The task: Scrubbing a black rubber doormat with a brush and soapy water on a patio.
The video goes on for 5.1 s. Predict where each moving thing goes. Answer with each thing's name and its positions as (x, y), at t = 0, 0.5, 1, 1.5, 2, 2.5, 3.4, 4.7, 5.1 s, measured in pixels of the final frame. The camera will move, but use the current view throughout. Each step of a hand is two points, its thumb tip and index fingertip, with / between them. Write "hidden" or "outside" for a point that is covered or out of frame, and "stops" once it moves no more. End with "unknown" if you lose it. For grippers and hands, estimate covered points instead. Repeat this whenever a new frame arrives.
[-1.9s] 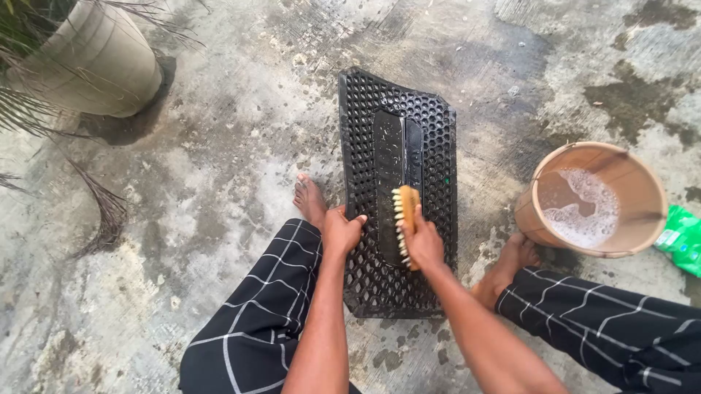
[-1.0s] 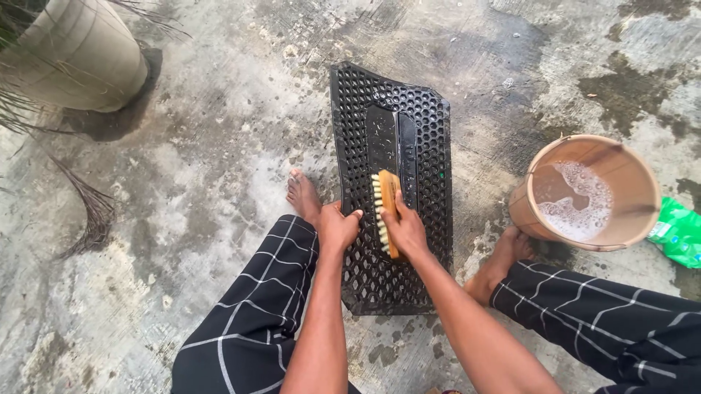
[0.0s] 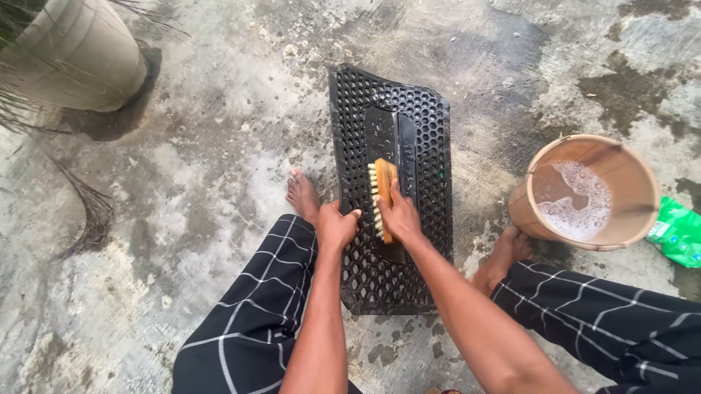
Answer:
wooden scrub brush: (383, 201) (383, 202) (383, 203) (383, 201) (395, 204) (400, 217) (402, 178) (394, 167) (386, 219)
right hand: (379, 199)/(398, 178) (380, 202)/(399, 179) (379, 201)/(394, 187) (380, 197)/(397, 179) (392, 203)/(408, 182) (397, 214)/(413, 193) (395, 178)/(415, 161) (389, 169)/(408, 149) (384, 224)/(401, 195)

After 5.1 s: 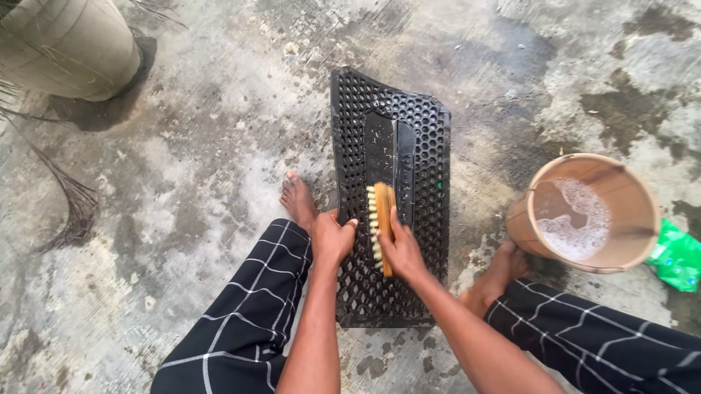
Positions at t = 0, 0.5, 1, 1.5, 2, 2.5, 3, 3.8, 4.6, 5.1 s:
black rubber doormat: (391, 197) (390, 198) (389, 199) (388, 204) (398, 195) (402, 192) (414, 182) stops
wooden scrub brush: (382, 229) (387, 199) (381, 214) (395, 235) (391, 234) (402, 232) (406, 196) (400, 187) (383, 247) (382, 237)
left hand: (354, 219)/(349, 215) (353, 223)/(348, 218) (353, 221)/(347, 217) (346, 225)/(343, 218) (351, 228)/(350, 228) (351, 235)/(329, 222) (362, 241)/(348, 221) (370, 263)/(365, 249) (321, 193)/(322, 187) (325, 222)/(324, 215)
right hand: (380, 234)/(398, 205) (381, 200)/(400, 180) (376, 216)/(393, 193) (387, 238)/(407, 211) (383, 238)/(400, 209) (403, 244)/(396, 222) (407, 211)/(403, 184) (401, 198)/(393, 180) (398, 250)/(372, 247) (395, 243)/(364, 231)

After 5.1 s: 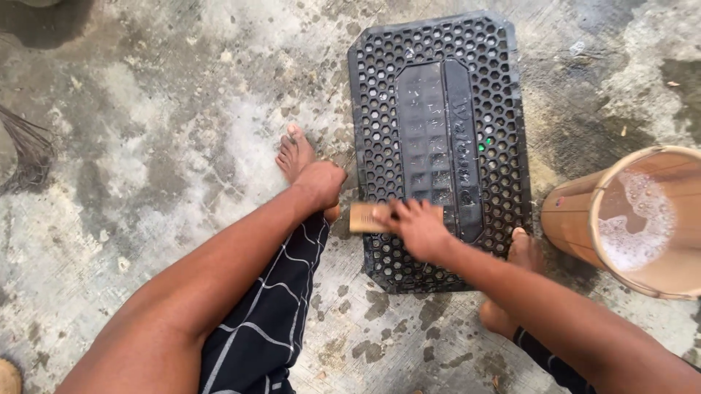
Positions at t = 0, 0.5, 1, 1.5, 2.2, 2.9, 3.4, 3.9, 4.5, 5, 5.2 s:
wooden scrub brush: (394, 218) (410, 209) (415, 205) stops
left hand: (329, 197)/(329, 188) (334, 196)/(333, 189) (401, 199)/(397, 193) (678, 221)/(675, 206) (633, 169)/(632, 181) (560, 167)/(593, 154) (428, 232)/(433, 224) (679, 186)/(686, 196) (598, 176)/(612, 177) (584, 164)/(610, 162) (484, 177)/(506, 174)
right hand: (413, 233)/(377, 213) (423, 218)/(390, 212) (574, 197)/(574, 188) (673, 197)/(653, 202) (654, 193)/(642, 185) (640, 158)/(613, 156) (602, 166)/(576, 173) (676, 199)/(649, 190) (679, 194)/(666, 181) (686, 167)/(650, 161) (543, 159)/(507, 169)

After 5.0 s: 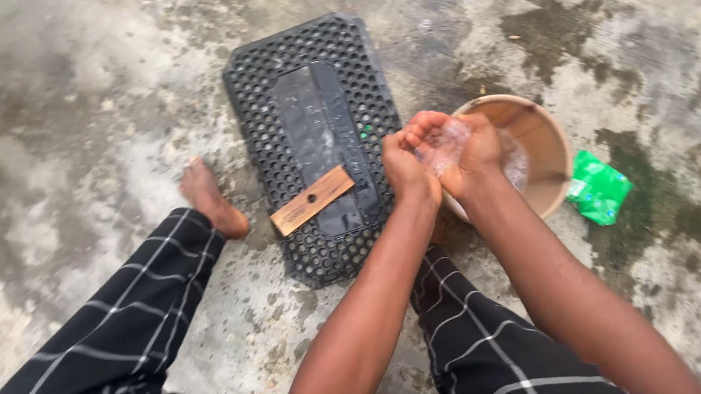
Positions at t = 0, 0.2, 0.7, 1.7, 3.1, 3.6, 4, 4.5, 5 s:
wooden scrub brush: (312, 200) (312, 200) (314, 204) (323, 241) (293, 170) (332, 262) (300, 163) (336, 257) (325, 185)
left hand: (402, 131)/(418, 124) (320, 163)/(331, 157) (294, 222)/(302, 220) (295, 281)/(275, 280) (293, 288)/(274, 283) (284, 292)/(277, 280) (295, 278)/(273, 280) (284, 278)/(277, 277) (300, 280)/(271, 278)
right hand: (460, 115)/(431, 117) (349, 136)/(325, 152) (345, 206)/(339, 198) (310, 250)/(284, 243) (274, 186)/(260, 166) (322, 266)/(289, 267) (282, 179)/(262, 162) (326, 259)/(294, 259) (309, 188)/(285, 184)

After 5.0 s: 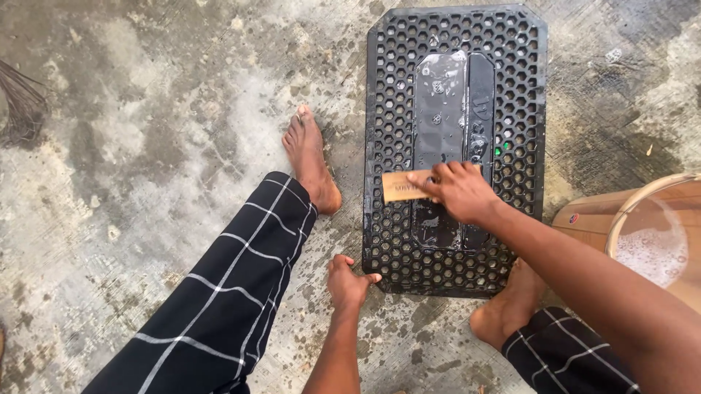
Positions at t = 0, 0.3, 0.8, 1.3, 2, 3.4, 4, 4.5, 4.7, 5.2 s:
wooden scrub brush: (425, 184) (411, 153) (410, 248) (394, 142) (402, 134) (382, 217) (400, 185) (394, 217) (401, 279) (402, 155)
left hand: (379, 277)/(349, 263) (379, 275)/(349, 265) (378, 277)/(349, 265) (377, 275)/(349, 265) (379, 276)/(348, 264) (337, 258)/(348, 263) (365, 252)/(349, 264) (338, 250)/(350, 259) (346, 241)/(344, 263) (368, 257)/(343, 251)
right hand: (438, 191)/(412, 176) (411, 172)/(413, 143) (433, 257)/(395, 246) (398, 157)/(390, 127) (411, 142)/(388, 124) (394, 228)/(373, 207) (420, 189)/(387, 177) (412, 228)/(383, 204) (420, 278)/(383, 265) (416, 162)/(393, 147)

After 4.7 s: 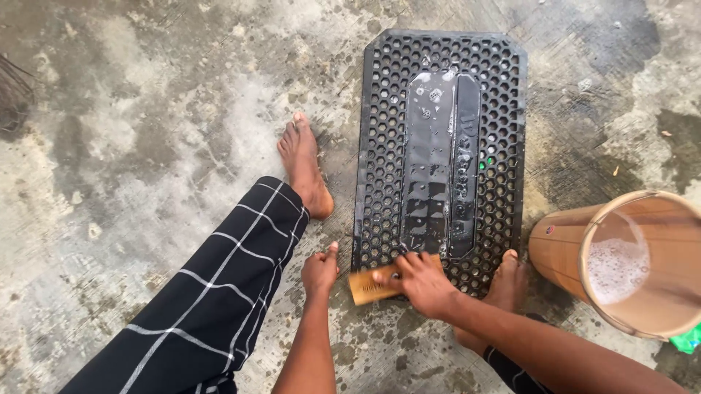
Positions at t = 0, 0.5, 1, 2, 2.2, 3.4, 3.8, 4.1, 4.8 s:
wooden scrub brush: (392, 280) (396, 163) (384, 243) (387, 249) (391, 270) (403, 214) (387, 145) (388, 261) (406, 131)
left hand: (337, 245)/(334, 266) (359, 260)/(335, 254) (325, 241)/(331, 244) (329, 257)/(331, 246) (328, 252)/(331, 244) (357, 264)/(336, 248) (346, 244)/(338, 246) (336, 238)/(333, 243) (336, 243)/(336, 244)
right hand: (411, 280)/(375, 267) (409, 169)/(387, 154) (396, 258)/(376, 233) (408, 256)/(373, 238) (413, 273)/(377, 264) (425, 218)/(388, 206) (401, 164)/(391, 132) (409, 273)/(380, 254) (415, 150)/(403, 122)

